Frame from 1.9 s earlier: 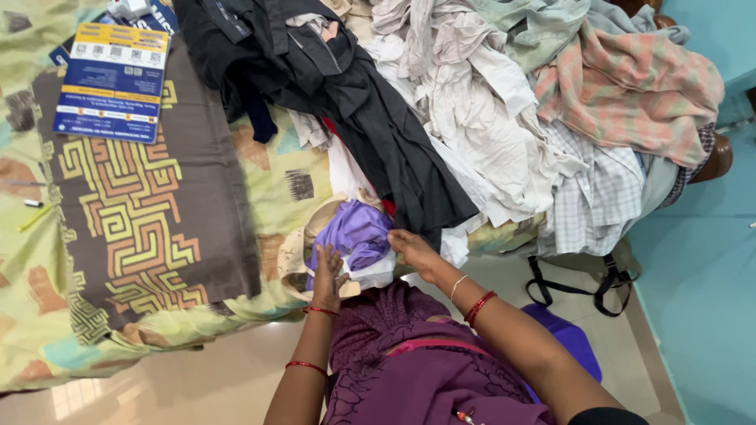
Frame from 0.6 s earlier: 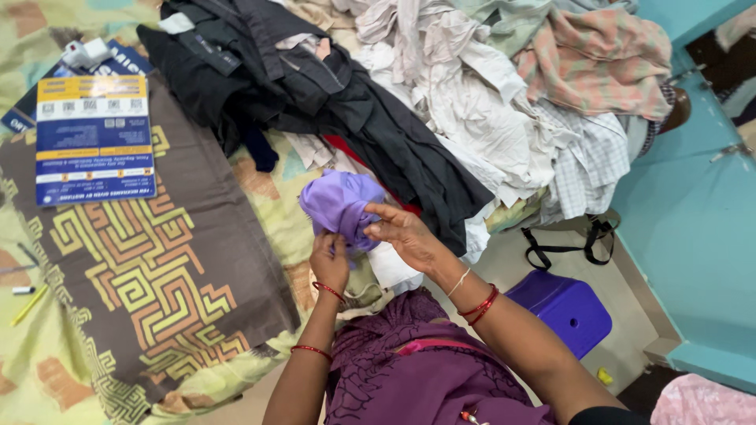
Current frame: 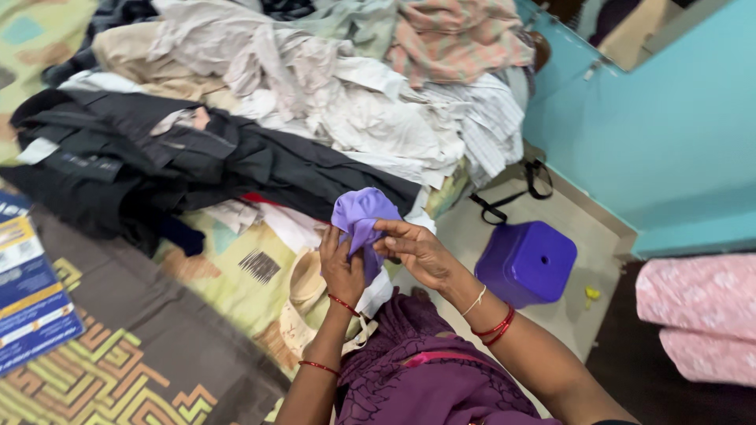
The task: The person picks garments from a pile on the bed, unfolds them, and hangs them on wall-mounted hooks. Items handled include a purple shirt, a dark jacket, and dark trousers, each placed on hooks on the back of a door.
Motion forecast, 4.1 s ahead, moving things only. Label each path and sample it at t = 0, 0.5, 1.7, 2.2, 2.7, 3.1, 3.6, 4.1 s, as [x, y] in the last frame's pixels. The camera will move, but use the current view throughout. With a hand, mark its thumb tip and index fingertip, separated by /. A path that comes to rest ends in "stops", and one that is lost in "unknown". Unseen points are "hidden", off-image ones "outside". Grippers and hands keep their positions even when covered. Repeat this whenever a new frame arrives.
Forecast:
purple shirt: [365, 222] [426, 237] [615, 336] [632, 300] [568, 317] [576, 308] [588, 298] [565, 276]
left hand: [356, 251]/[352, 234] [409, 234]/[410, 224] [613, 342]/[616, 300] [599, 291]/[610, 283] [602, 271]/[611, 280] [599, 266]/[604, 275] [593, 256]/[598, 264] [585, 234]/[585, 238]
right hand: [388, 241]/[375, 226] [475, 234]/[467, 226] [649, 323]/[648, 316] [672, 313]/[667, 304] [660, 310]/[647, 299] [613, 301]/[609, 288] [639, 288]/[638, 273] [626, 267]/[626, 255]

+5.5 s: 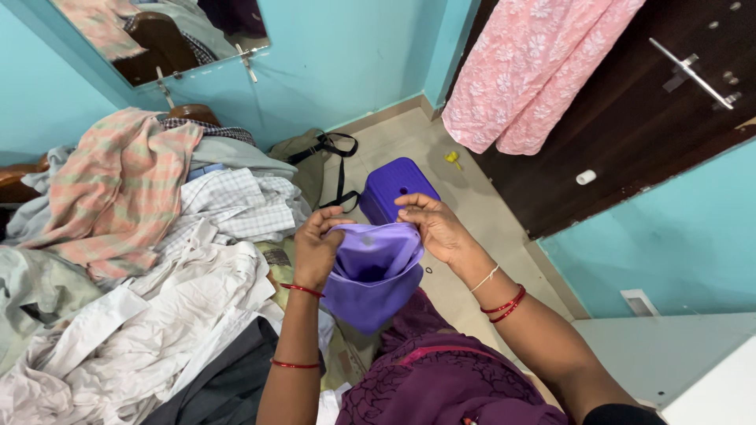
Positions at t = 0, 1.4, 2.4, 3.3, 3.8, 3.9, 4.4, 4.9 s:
purple shirt: [372, 275] [365, 154] [378, 96] [337, 12] [317, 27] [320, 29] [347, 29] [370, 4]
left hand: [342, 232]/[342, 210] [347, 120]/[345, 99] [353, 61]/[354, 61] outside outside outside [333, 4]/[337, 1] outside
right hand: [402, 215]/[399, 203] [370, 161]/[364, 154] [389, 53]/[389, 54] outside outside outside outside outside

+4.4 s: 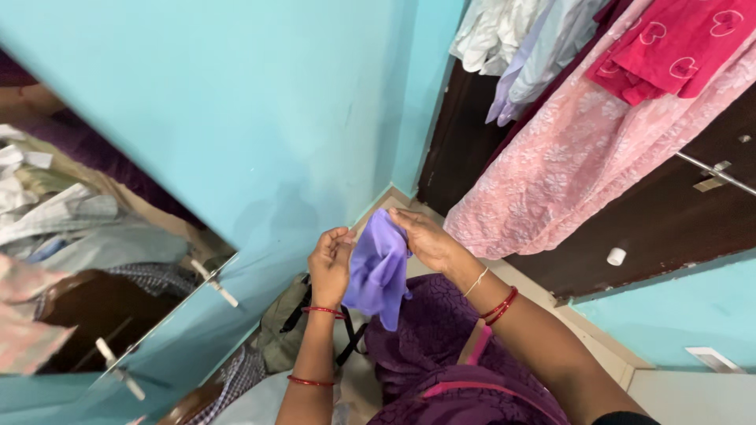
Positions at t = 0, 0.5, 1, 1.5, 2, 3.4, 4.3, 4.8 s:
purple shirt: [379, 268] [392, 221] [412, 103] outside outside outside outside outside
left hand: [347, 239]/[347, 230] [374, 168]/[384, 166] [420, 80]/[414, 98] outside outside outside outside outside
right hand: [392, 210]/[377, 219] [391, 188]/[386, 191] [425, 73]/[425, 82] outside outside outside outside outside

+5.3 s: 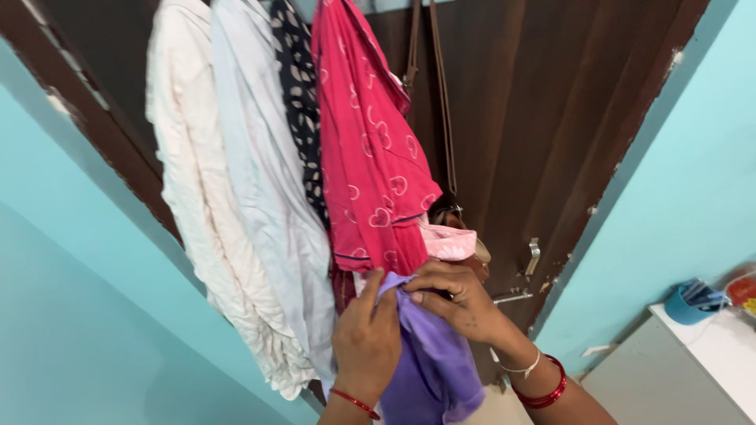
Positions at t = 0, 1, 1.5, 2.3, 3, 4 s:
purple shirt: [428, 360] [331, 187] [342, 149] [347, 124] [350, 124] [332, 138]
left hand: [392, 304]/[390, 286] [323, 100]/[308, 53] [324, 70]/[312, 27] [331, 34]/outside outside [329, 56]/[327, 56]
right hand: [415, 298]/[406, 289] [348, 86]/[325, 47] [342, 54]/[325, 16] [354, 20]/outside outside [357, 36]/[344, 15]

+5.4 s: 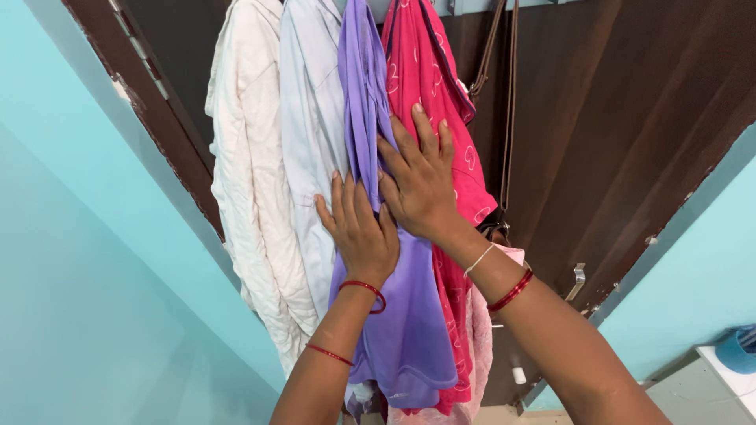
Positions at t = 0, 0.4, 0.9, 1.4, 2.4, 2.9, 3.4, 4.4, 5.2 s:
purple shirt: [396, 242] [365, 243] [365, 243] [365, 243] [365, 243] [365, 243] [365, 243] [365, 243] hidden
left hand: [384, 205]/[360, 180] [368, 251]/[344, 224] [367, 274]/[343, 253] [362, 287]/[338, 271] [354, 343]/[329, 328] [385, 400]/[358, 381] outside outside outside
right hand: [382, 175]/[382, 142] [360, 237]/[360, 202] [361, 260]/[360, 231] [357, 281]/[360, 254] [351, 339]/[353, 316] [383, 399]/[390, 372] outside outside outside

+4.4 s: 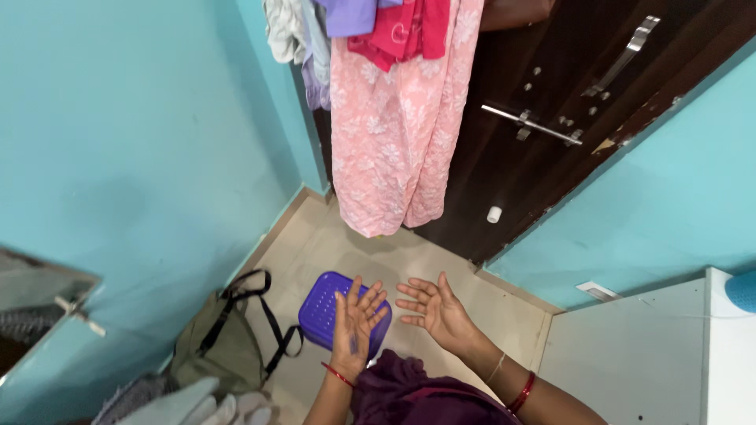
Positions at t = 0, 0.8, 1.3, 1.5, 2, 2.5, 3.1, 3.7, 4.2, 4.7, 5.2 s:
left hand: [336, 293]/[362, 276] outside/[322, 385] outside outside outside outside outside outside outside outside outside
right hand: [445, 274]/[407, 283] [398, 327]/[362, 353] outside outside outside outside outside outside outside outside outside

